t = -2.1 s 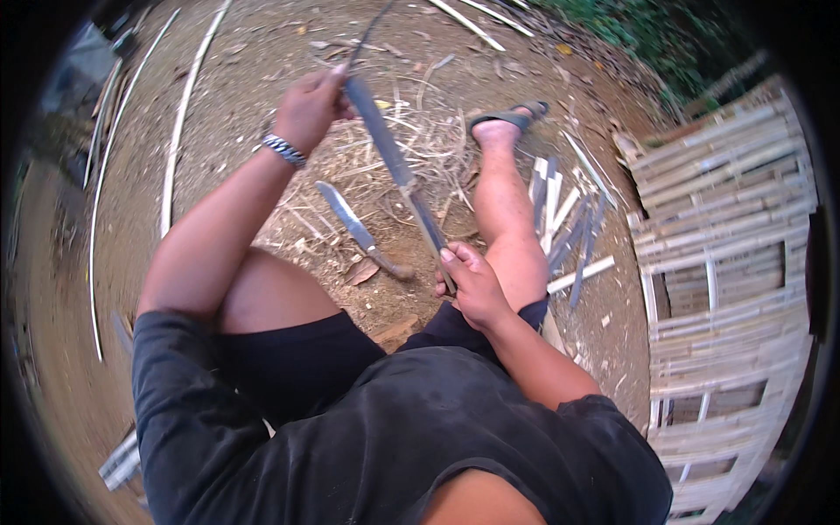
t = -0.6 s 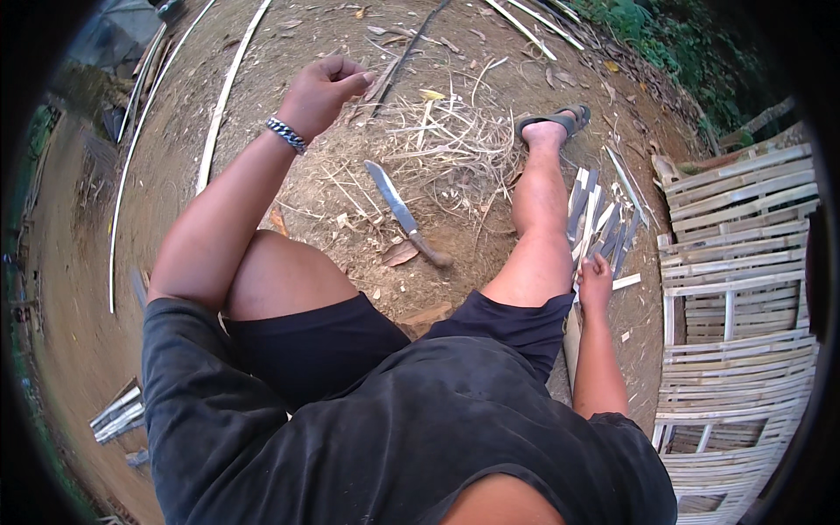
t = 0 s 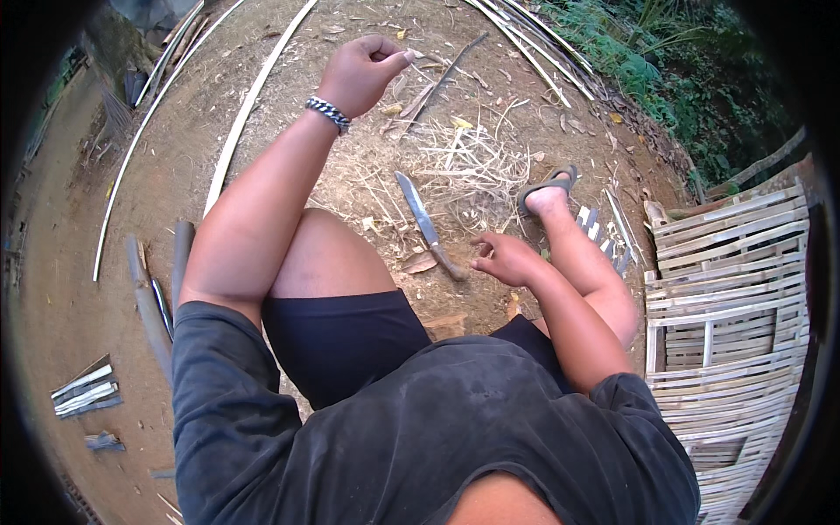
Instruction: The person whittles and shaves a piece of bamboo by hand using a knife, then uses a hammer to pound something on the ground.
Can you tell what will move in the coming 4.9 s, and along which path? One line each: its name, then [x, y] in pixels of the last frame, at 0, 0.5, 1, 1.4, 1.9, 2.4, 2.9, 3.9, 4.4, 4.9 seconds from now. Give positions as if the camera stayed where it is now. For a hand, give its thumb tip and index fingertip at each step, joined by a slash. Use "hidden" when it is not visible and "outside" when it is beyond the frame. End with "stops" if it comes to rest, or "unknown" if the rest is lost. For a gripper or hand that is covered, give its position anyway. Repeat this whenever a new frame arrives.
wooden-handled knife: [427, 227] [419, 216] [439, 212] [385, 254] [487, 169] [361, 218] [496, 168] [519, 238] [569, 184] [560, 133]
pile of bamboo shavings: [475, 168] [475, 168] [475, 168] [475, 168] [501, 143] [516, 125] [507, 135] [521, 145] [519, 138] [503, 83]
left hand: [413, 57]/[396, 62] [396, 75]/[381, 84] [319, 87]/[325, 92] [340, 92]/[342, 99] [305, 93]/[311, 98] [342, 107]/[345, 113] [326, 112]/[330, 117] [349, 116]/[352, 122] [362, 84]/[355, 95] [374, 122]/[364, 126]
right hand: [475, 263]/[477, 242] [430, 260]/[433, 235] [454, 252]/[454, 226] [425, 279]/[409, 258] [503, 204]/[505, 183] [390, 244]/[387, 226] [509, 198]/[511, 184] [555, 259]/[549, 243] [600, 187]/[599, 179] [585, 160]/[588, 154]

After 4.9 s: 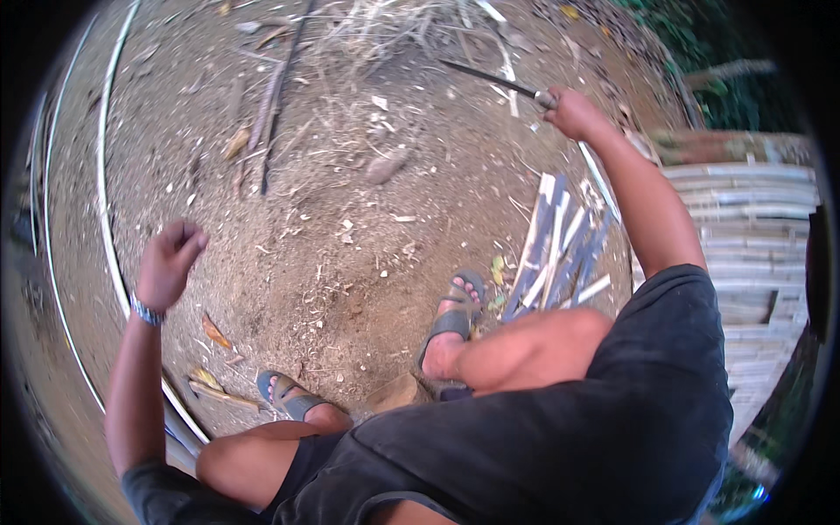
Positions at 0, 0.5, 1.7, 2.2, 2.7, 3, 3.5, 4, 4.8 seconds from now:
wooden-handled knife: [499, 81] [452, 178] [412, 190] stops
wooden-handled hammer: [220, 395] [220, 395] [220, 395] [220, 395] [210, 396] [137, 390] outside hidden hidden
left hand: [204, 237]/[199, 243] [171, 274]/[173, 283] [237, 403]/[241, 406] [264, 394]/[267, 400] [241, 384]/[243, 391] [160, 366]/[167, 369] outside [506, 519]/[512, 507] [327, 503]/[337, 468]
right hand: [545, 117]/[549, 103] [453, 236]/[465, 206] [476, 160]/[455, 123] [372, 156]/[346, 130] [317, 165]/[296, 146] [312, 181]/[301, 160] outside/[267, 488] [38, 275]/[35, 280] unknown

